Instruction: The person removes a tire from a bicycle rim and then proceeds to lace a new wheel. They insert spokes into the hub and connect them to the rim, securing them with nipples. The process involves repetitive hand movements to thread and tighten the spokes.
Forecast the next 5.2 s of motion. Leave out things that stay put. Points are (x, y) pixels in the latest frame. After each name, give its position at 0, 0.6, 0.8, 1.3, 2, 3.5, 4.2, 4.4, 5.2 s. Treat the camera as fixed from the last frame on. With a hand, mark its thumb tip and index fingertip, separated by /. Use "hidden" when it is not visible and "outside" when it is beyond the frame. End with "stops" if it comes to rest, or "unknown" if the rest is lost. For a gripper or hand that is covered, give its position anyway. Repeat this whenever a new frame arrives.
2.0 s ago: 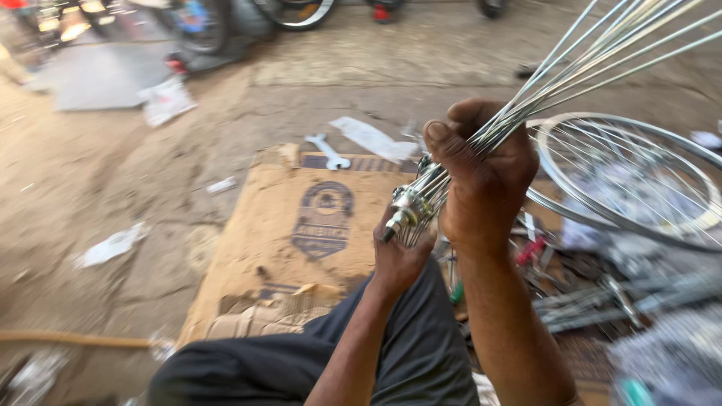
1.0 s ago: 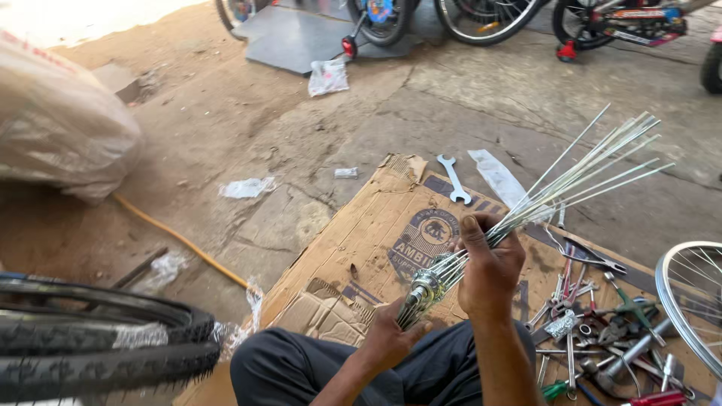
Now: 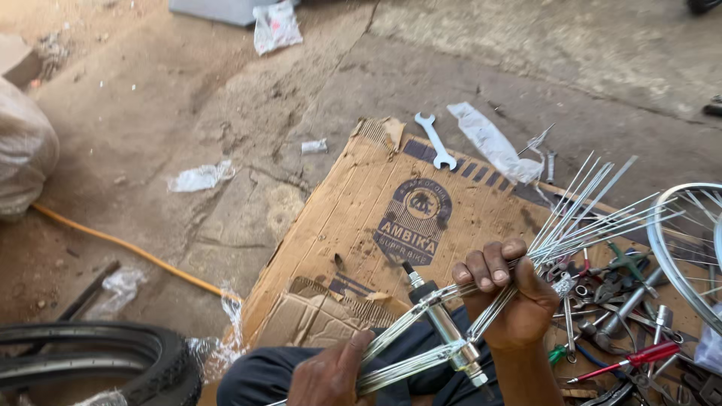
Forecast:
bicycle hub with spokes: (447, 327) (390, 286) (379, 288) (362, 278) (348, 268) (353, 262) stops
black knobby tire with blue label: hidden hidden hidden hidden hidden outside outside outside (278, 176)
silver spokeless bicycle rim: hidden hidden hidden hidden hidden outside outside outside (260, 179)
clear plastic wrap strip: hidden hidden hidden hidden hidden (13, 405) hidden hidden (296, 348)
left hand: (364, 380)/(366, 328) (333, 308)/(336, 297) (341, 318)/(336, 295) (324, 294)/(326, 280) (318, 280)/(324, 256) outside outside outside (429, 281)/(385, 226)
right hand: (531, 262)/(512, 257) (427, 249)/(426, 248) (411, 251)/(411, 243) (399, 244)/(398, 242) (365, 274)/(359, 241) outside/(32, 357) outside/(31, 389) (93, 395)/(87, 362) (325, 327)/(331, 308)

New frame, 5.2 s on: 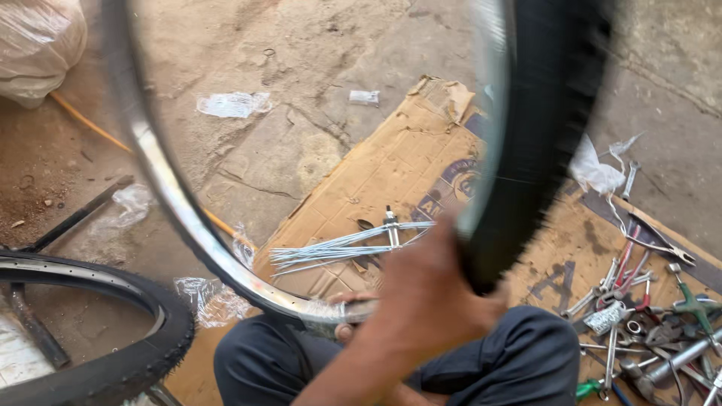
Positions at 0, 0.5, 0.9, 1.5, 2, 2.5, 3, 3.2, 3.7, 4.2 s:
black knobby tire with blue label: (350, 124) (448, 214) (466, 208) (440, 229) (418, 219) (427, 209) (454, 150) (445, 67) (452, 210) (439, 209)
silver spokeless bicycle rim: (327, 124) (446, 210) (459, 201) (434, 221) (412, 212) (419, 201) (447, 142) (443, 70) (451, 209) (437, 207)
clear plastic wrap strip: (325, 317) (402, 315) (400, 298) (420, 303) (412, 304) (419, 270) (447, 175) outside (350, 237) (353, 283)
clear plastic wrap strip: hidden (519, 124) (521, 100) (466, 103) (450, 98) (454, 97) (460, 53) (340, 136) (447, 83) (413, 94)
left hand: (503, 285)/(456, 208) (501, 301)/(498, 286) (384, 265)/(368, 273) (398, 289)/(386, 290) (388, 307)/(395, 282) (383, 281)/(398, 252) (426, 189)/(429, 161) (416, 61)/(401, 31) (391, 269)/(393, 247) (378, 294)/(385, 281)
right hand: (353, 297)/(361, 278) (425, 309)/(414, 297) (439, 292)/(423, 288) (468, 295)/(440, 288) (437, 300)/(428, 296) (450, 301)/(437, 282) (423, 281)/(420, 271) (435, 289)/(433, 277) (539, 287)/(516, 259) (554, 286)/(563, 277)

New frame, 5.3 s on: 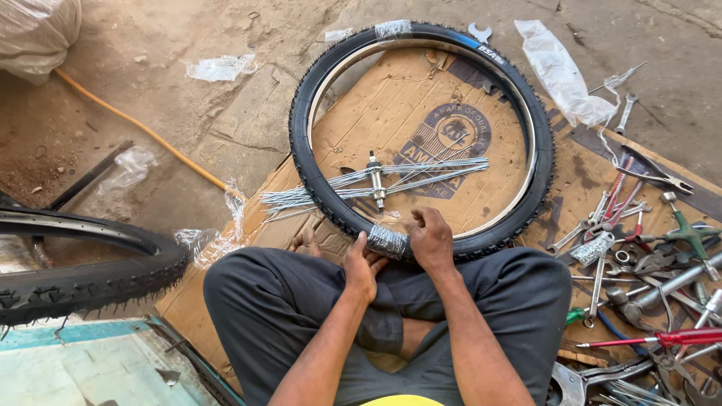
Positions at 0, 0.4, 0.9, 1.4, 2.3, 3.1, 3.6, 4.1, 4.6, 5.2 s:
black knobby tire with blue label: (421, 142) (423, 151) (428, 154) (435, 151) (439, 152) (406, 148) (409, 158) (412, 153) (424, 151) (420, 145)
silver spokeless bicycle rim: (421, 140) (423, 147) (428, 150) (436, 145) (438, 148) (409, 145) (408, 155) (412, 149) (424, 148) (418, 141)
clear plastic wrap strip: (387, 241) (394, 244) (412, 250) (409, 278) (577, 179) (576, 155) (365, 195) (375, 202) (442, 200) (148, 167)
clear plastic wrap strip: (393, 29) (392, 35) (388, 39) (397, 35) (397, 35) (372, 18) (324, 67) (316, 78) (307, 140) (296, 137)
left hand: (361, 236)/(372, 235) (332, 234)/(366, 227) (391, 253)/(392, 238) (402, 300)/(402, 283) (390, 237)/(385, 214) (297, 132)/(289, 139) (320, 212)/(293, 200) (367, 262)/(345, 230) (443, 239)/(443, 216) (185, 182)/(161, 162)
right hand: (408, 226)/(415, 212) (409, 222)/(415, 224) (414, 229)/(422, 221) (409, 229)/(407, 226) (601, 195)/(613, 186) (557, 178)/(563, 178) (362, 260)/(380, 240) (406, 264)/(401, 245) (441, 232)/(437, 222) (359, 267)/(367, 224)

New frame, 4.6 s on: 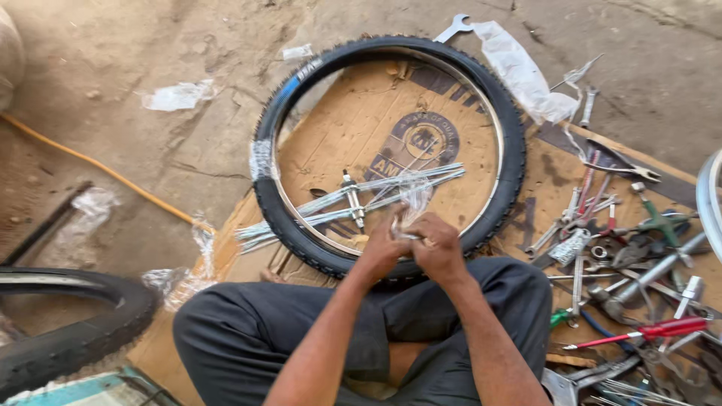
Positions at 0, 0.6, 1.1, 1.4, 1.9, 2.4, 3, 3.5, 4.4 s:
black knobby tire with blue label: (388, 158) (384, 151) (391, 155) (413, 140) (413, 140) (410, 137) (417, 134) (409, 141) (418, 146)
silver spokeless bicycle rim: (388, 155) (382, 147) (391, 151) (414, 138) (411, 138) (413, 135) (419, 132) (412, 139) (418, 143)
clear plastic wrap strip: (411, 209) (86, 208) (140, 218) stops
clear plastic wrap strip: (262, 159) (254, 154) (261, 163) (313, 207) (341, 228) (358, 227) (365, 240) (423, 199) (394, 222)
left hand: (416, 248)/(415, 222) (133, 218)/(104, 199) (325, 272)/(310, 224) (440, 269)/(399, 244) (318, 234)/(324, 240) (305, 219)/(331, 215) (364, 241)/(357, 246) (321, 219)/(320, 224) (398, 252)/(387, 247)
right hand: (414, 239)/(409, 230) (334, 285)/(337, 239) (355, 287)/(346, 246) (468, 257)/(453, 227) (361, 235)/(367, 216) (377, 212)/(379, 211) (391, 224)/(392, 209) (434, 198)/(433, 189) (409, 244)/(421, 242)

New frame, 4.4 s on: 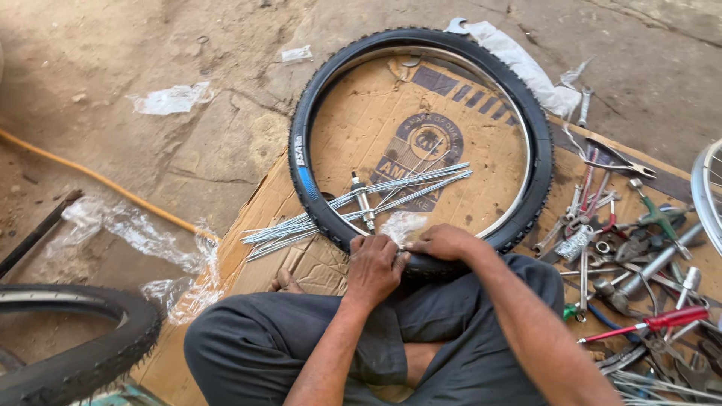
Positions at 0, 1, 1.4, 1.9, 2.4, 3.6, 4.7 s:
black knobby tire with blue label: (421, 152) (429, 160) (421, 157) (428, 155) (430, 153) (414, 148) (395, 149)
silver spokeless bicycle rim: (420, 149) (429, 152) (418, 149) (420, 147) (420, 147) (542, 193) (474, 200)
clear plastic wrap strip: (400, 227) (401, 234) (397, 234) (395, 233) (249, 219) hidden hidden
left hand: (407, 256)/(395, 252) (400, 254)/(392, 257) (416, 269)/(401, 258) (383, 259)/(394, 250) (281, 231)/(270, 214) (533, 312)/(518, 307) (338, 220)/(321, 220)
right hand: (412, 248)/(422, 245) (426, 249)/(433, 246) (421, 254)/(419, 239) (531, 192)/(540, 189) (513, 197)/(544, 199) (521, 187)/(521, 184) (627, 215)/(617, 209)

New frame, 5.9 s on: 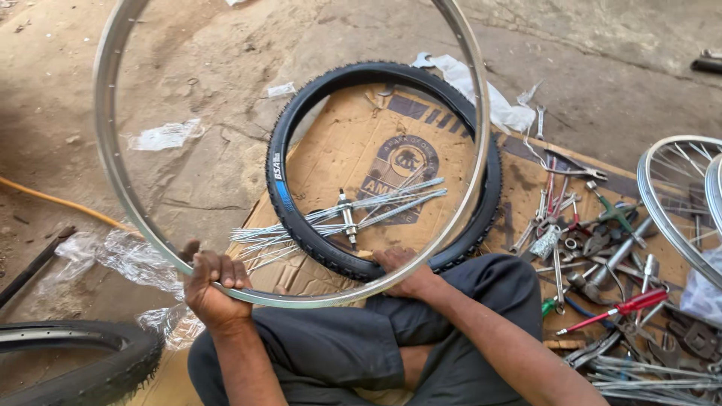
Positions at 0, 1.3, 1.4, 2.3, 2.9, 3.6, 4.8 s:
silver spokeless bicycle rim: (291, 118) (366, 182) (368, 187) (399, 125) (357, 157) (332, 192) (336, 177)
small packet of spoke nipples: (547, 241) (547, 241) (547, 241) (547, 241) (547, 241) (547, 241) (455, 229)
left hand: (194, 257)/(195, 242) (266, 237)/(264, 223) (267, 235)/(265, 221) (223, 220)/(226, 226) (215, 254)/(210, 250) (244, 251)/(245, 260) (438, 256)/(429, 224)
right hand: (376, 282)/(377, 255) (623, 200)/(634, 206) (629, 230)/(642, 237) (473, 185)/(468, 193) (473, 208)/(476, 210) (430, 210)/(436, 211) (453, 224)/(459, 212)

